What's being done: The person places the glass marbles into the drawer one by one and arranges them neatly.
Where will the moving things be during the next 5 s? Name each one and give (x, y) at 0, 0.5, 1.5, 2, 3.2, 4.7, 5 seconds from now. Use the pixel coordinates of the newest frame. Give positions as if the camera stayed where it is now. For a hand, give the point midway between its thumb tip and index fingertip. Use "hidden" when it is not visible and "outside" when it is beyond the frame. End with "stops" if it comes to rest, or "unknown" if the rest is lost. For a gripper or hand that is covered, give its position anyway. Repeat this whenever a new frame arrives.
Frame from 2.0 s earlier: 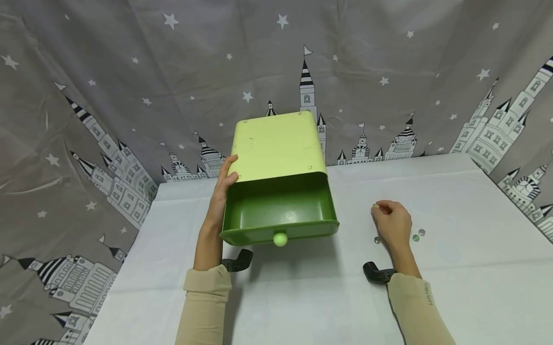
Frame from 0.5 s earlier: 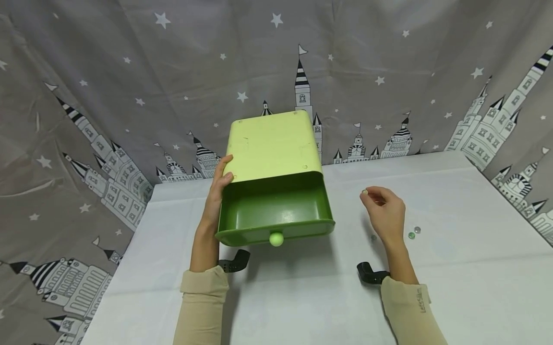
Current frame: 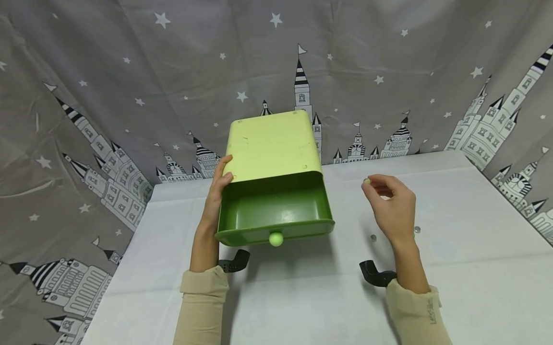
yellowish glass marble: (366, 182) (370, 177) (310, 201) hidden hidden hidden hidden
right hand: (356, 182) (358, 177) (297, 203) (298, 203) (344, 193) (404, 224) (406, 228)

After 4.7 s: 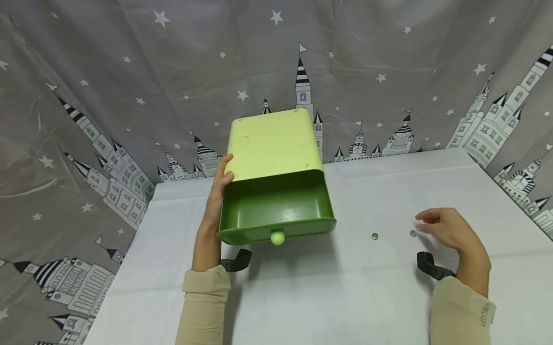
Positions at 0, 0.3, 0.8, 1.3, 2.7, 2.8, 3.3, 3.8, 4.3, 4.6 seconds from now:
gray glass marble: (419, 227) (419, 227) (419, 227) (419, 227) (415, 223) (415, 221) (414, 210) (407, 204) (385, 202) (375, 201)
right hand: (406, 222) (408, 226) (410, 228) (409, 229) (405, 223) (404, 221) (401, 209) (394, 203) (373, 203) (362, 204)

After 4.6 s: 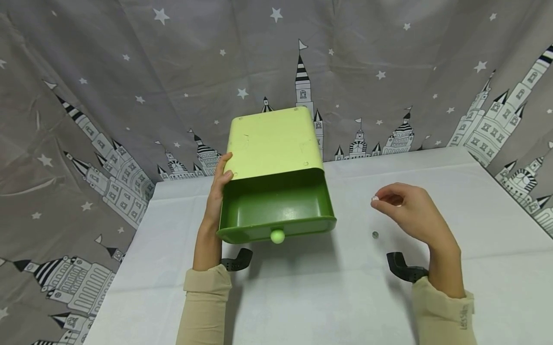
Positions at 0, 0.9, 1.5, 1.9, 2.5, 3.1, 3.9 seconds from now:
gray glass marble: (375, 199) (319, 198) (309, 202) (309, 203) (284, 212) (259, 221) hidden
right hand: (362, 202) (308, 202) (297, 207) (297, 206) (298, 207) (303, 206) (336, 198)

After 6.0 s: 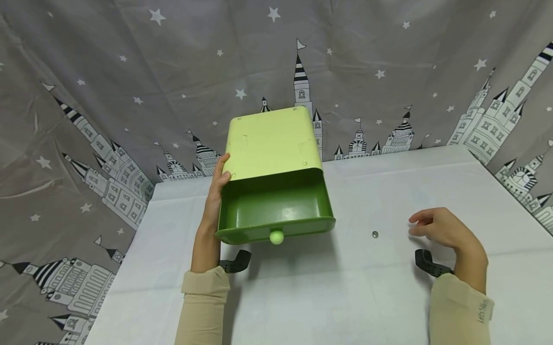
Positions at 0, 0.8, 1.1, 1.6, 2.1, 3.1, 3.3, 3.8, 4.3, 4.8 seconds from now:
green glass marble: (410, 233) (411, 230) (410, 230) (410, 230) (410, 229) (365, 198) (358, 199) (334, 199) (304, 203) (304, 204)
right hand: (399, 228) (399, 231) (399, 231) (400, 232) (399, 233) (352, 201) (344, 203) (319, 203) (291, 207) (291, 207)

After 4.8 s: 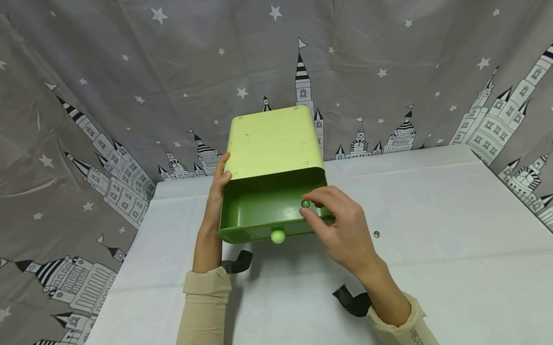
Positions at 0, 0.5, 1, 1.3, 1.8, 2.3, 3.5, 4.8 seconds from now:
right hand: (292, 206) (293, 205) (294, 205) (310, 198) (346, 193) (383, 198) (365, 230) (363, 234)

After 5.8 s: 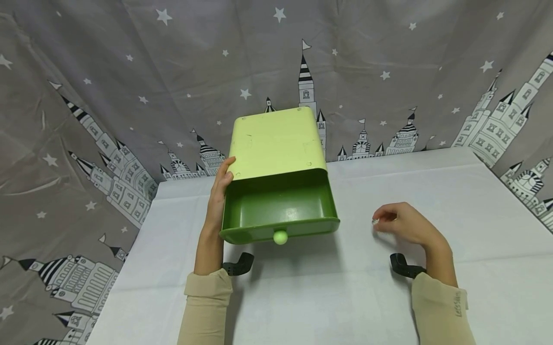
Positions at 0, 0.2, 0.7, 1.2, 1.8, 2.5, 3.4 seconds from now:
dark glass marble: (375, 222) (375, 214) (382, 200) (389, 198) (357, 196) hidden hidden
right hand: (363, 224) (363, 216) (369, 202) (376, 201) (345, 200) (300, 203) (304, 193)

